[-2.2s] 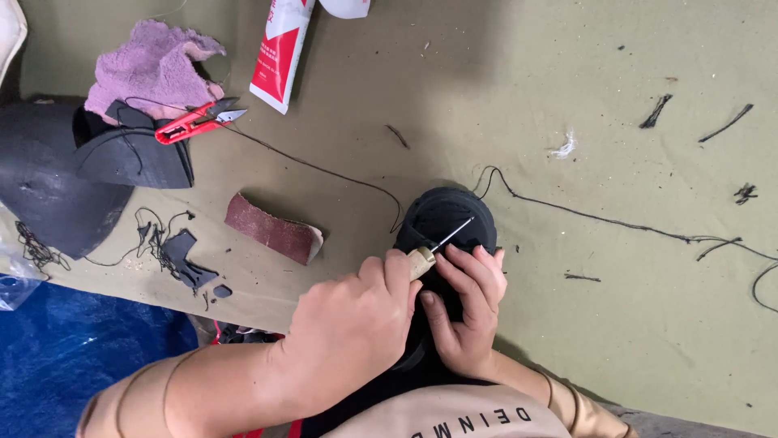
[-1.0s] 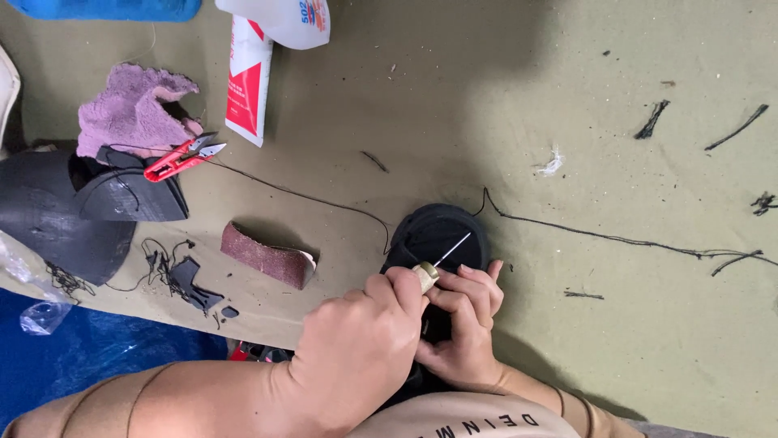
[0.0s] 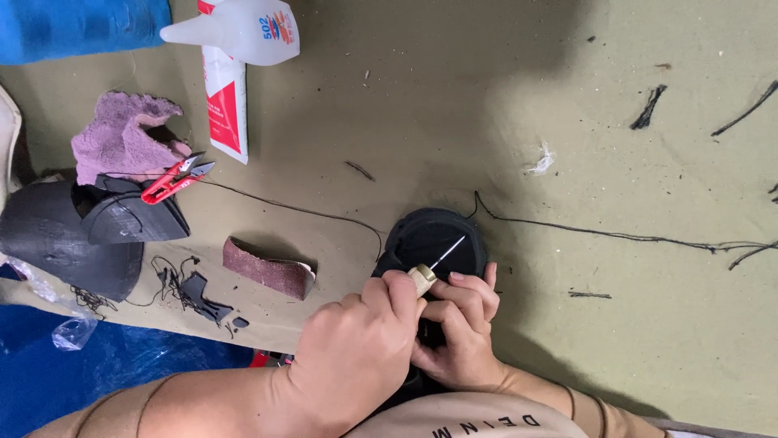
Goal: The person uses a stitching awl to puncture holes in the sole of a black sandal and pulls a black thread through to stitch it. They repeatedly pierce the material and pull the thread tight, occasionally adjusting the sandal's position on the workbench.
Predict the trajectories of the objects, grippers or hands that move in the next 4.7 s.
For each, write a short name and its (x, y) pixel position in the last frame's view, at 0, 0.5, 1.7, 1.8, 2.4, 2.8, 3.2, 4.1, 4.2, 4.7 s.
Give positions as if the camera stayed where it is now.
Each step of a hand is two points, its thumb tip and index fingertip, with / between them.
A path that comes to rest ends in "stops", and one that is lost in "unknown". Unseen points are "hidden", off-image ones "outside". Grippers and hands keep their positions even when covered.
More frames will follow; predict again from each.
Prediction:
black sandal: (432, 294) (431, 297) (426, 296) (425, 298) (403, 342) (357, 405) outside (320, 408) (327, 415) (327, 409)
stitching awl with wooden handle: (421, 279) (422, 275) (419, 279) (421, 279) (372, 319) (328, 388) (282, 430) (278, 385) (285, 392) (285, 388)
long black thread: (581, 230) (581, 230) (581, 230) (581, 230) (581, 230) (581, 230) (581, 230) (536, 250) (563, 230) (589, 206)
left hand: (416, 294)/(385, 293) (409, 290)/(387, 291) (418, 307)/(384, 312) (418, 307)/(386, 313) (363, 347)/(342, 324) (316, 408)/(308, 383) outside/(268, 420) (278, 401)/(263, 386) (283, 404)/(268, 392) (283, 403)/(271, 387)
right hand: (403, 319)/(418, 314) (405, 322)/(421, 320) (424, 314)/(427, 330) (425, 316)/(426, 330) (457, 364)/(483, 321) outside/(408, 326) outside/(336, 388) outside outside outside/(762, 434)

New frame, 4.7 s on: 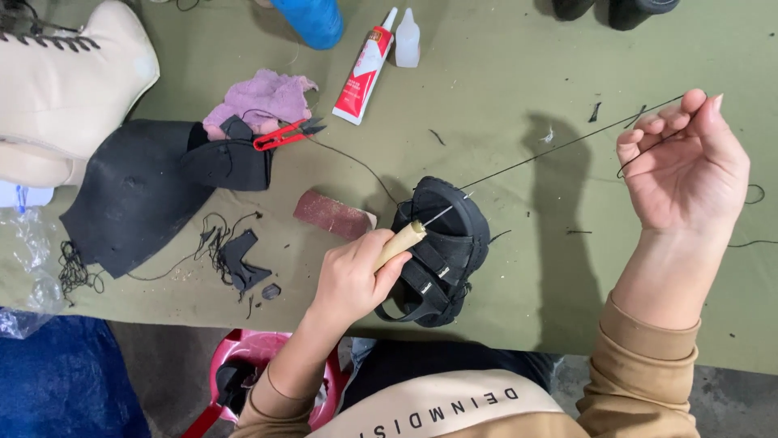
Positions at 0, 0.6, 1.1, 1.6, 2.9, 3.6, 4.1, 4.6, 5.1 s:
black sandal: (440, 253) (420, 242) (412, 241) (432, 256) (446, 264) (436, 258) (431, 258) stops
stitching awl with wooden handle: (406, 238) (382, 210) (375, 208) (397, 227) (415, 238) (402, 240) (397, 239) (386, 238) (389, 232)
long black thread: (590, 135) (613, 134) (612, 134) (600, 155) (600, 155) (600, 155) (516, 186) (571, 173) (578, 163)
left hand: (402, 252)/(390, 243) (381, 227)/(371, 217) (373, 226)/(364, 218) (399, 240)/(390, 228) (413, 249)/(400, 235) (399, 251)/(389, 237) (395, 252)/(382, 238) (386, 251)/(373, 237) (387, 246)/(376, 232)
right hand: (713, 95)/(694, 99) outside (761, 139)/(763, 124) (505, 194)/(483, 185) (543, 186)/(527, 149) (482, 180)/(459, 137) (529, 188)/(526, 184) (609, 167)/(608, 168) (668, 148)/(666, 158)

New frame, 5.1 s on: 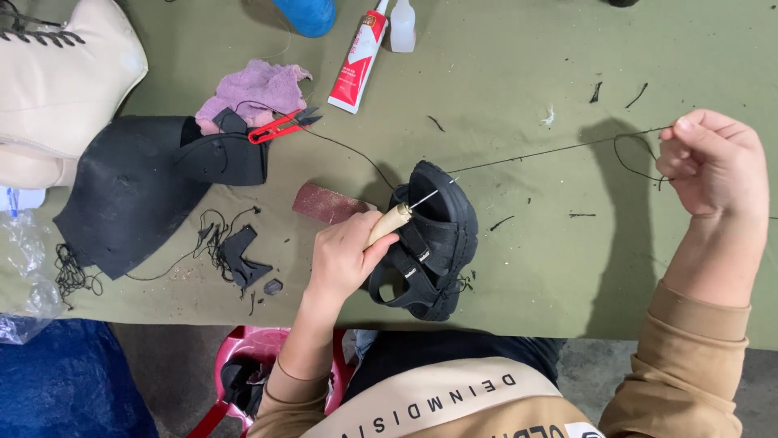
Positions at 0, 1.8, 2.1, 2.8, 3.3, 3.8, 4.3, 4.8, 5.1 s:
black sandal: (430, 243) (431, 258) (436, 257) (422, 251) (419, 252) (419, 250) (417, 250) (417, 247) (437, 228)
stitching awl with wooden handle: (393, 220) (391, 231) (398, 230) (375, 238) (370, 238) (375, 237) (369, 237) (370, 227) (401, 192)
long black thread: (583, 144) hidden hidden (590, 160) (574, 164) (551, 152) (554, 175) (580, 184) (608, 181)
left hand: (391, 234)/(379, 221) (390, 248)/(379, 230) (396, 248)/(384, 231) (378, 253)/(365, 237) (373, 254)/(360, 236) (378, 253)/(363, 237) (373, 253)/(361, 237) (374, 244)/(362, 231) (405, 214)/(384, 221)

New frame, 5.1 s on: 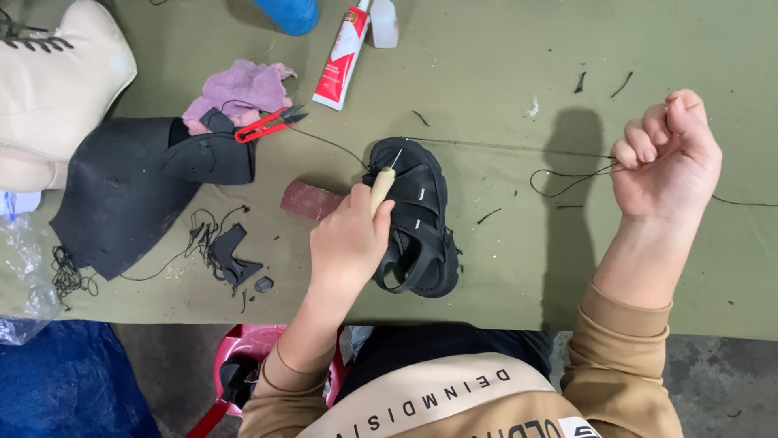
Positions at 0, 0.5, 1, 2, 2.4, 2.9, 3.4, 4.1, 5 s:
black sandal: (415, 219) (450, 200) (450, 200) (450, 200) (427, 209) (421, 227) (397, 228) (399, 237) (401, 234)
stitching awl with wooden handle: (383, 185) (399, 187) (399, 187) (402, 182) (404, 180) (401, 218) (383, 222) (383, 237) (387, 223)
long black thread: (583, 167) (607, 198) (536, 230) (589, 178) (595, 130) (512, 158) (517, 117) (485, 161) (475, 140)
left hand: (386, 206)/(365, 214) (575, 215)/(582, 188) (507, 224)/(522, 221) (429, 194)/(459, 165) (410, 203)/(392, 182) (382, 247)/(382, 213) (357, 250)/(363, 216) (353, 260)/(363, 228) (361, 250)/(367, 217)
right hand: (667, 106)/(679, 112) (712, 159)/(713, 137) (558, 232)/(557, 244) (700, 179)/(684, 184) outside/(768, 123) (546, 112)/(533, 107) (572, 108)/(564, 116) (542, 107)/(539, 94) (512, 76)/(520, 110)

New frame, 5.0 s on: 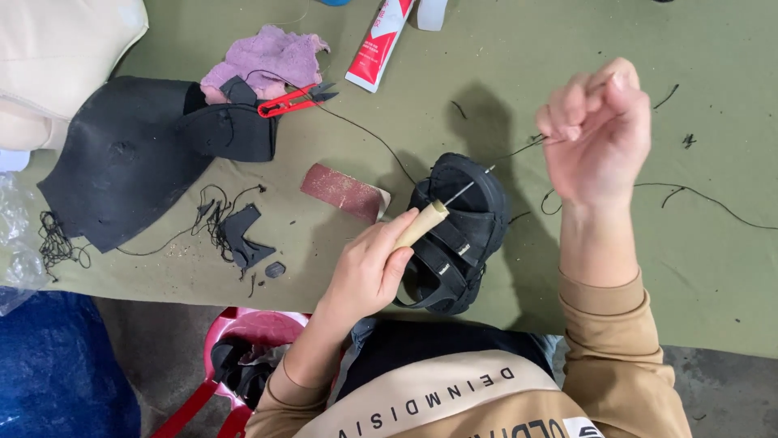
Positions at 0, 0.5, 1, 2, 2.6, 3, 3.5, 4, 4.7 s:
black sandal: (456, 236) (461, 241) (465, 237) (463, 250) (443, 240) (454, 243) (469, 247) (460, 245) (461, 245)
stitching awl with wooden handle: (425, 220) (431, 228) (440, 222) (421, 239) (400, 223) (412, 224) (433, 231) (429, 229) (425, 227)
long black thread: (535, 142) (513, 147) (575, 156) (575, 156) (596, 177) (607, 160) (536, 146) (520, 164) (508, 183)
left hand: (405, 248)/(411, 213) (404, 256)/(416, 223) (411, 252)/(417, 226) (400, 267)/(402, 238) (383, 252)/(383, 226) (395, 254)/(394, 225) (412, 259)/(416, 230) (407, 256)/(411, 228) (404, 256)/(406, 230)
right hand: (602, 80)/(602, 117) (506, 157)/(500, 151) (523, 184)/(490, 149) (501, 170)/(475, 156) (667, 196)/(662, 203) (698, 127)/(689, 130) (544, 145)/(533, 146) (535, 178)/(527, 182) (501, 193)/(511, 203)

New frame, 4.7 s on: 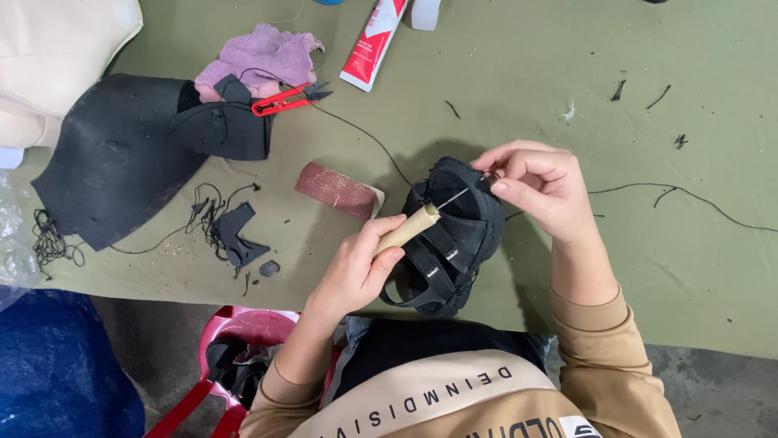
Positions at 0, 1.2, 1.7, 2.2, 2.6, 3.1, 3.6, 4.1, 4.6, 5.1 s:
black sandal: (452, 240) (448, 252) (448, 255) (447, 256) (458, 258) (453, 253) (458, 248) (458, 246) (458, 240) (460, 249)
stitching awl with wooden handle: (417, 223) (409, 232) (408, 236) (408, 238) (418, 240) (415, 235) (418, 234) (417, 230) (418, 226) (430, 237)
long black thread: (498, 178) (513, 156) (519, 156) (526, 154) (529, 154) (534, 153) (536, 149) (537, 148) (538, 148) (543, 155)
left hand: (396, 251)/(398, 225) (377, 243)/(399, 233) (377, 243)/(400, 232) (377, 244)/(401, 234) (384, 245)/(408, 235) (385, 240)/(407, 232) (389, 240)/(409, 232) (386, 228)/(410, 228) (394, 232)/(401, 221) (425, 255)/(406, 250)
right hand: (492, 187)/(502, 198) (491, 201)/(485, 203) (489, 205)/(481, 186) (477, 200)/(476, 202) (489, 192)/(490, 193) (490, 200)/(484, 190) (491, 241)/(489, 193) (474, 223)/(488, 194) (475, 217)/(489, 192) (484, 219)/(495, 201)

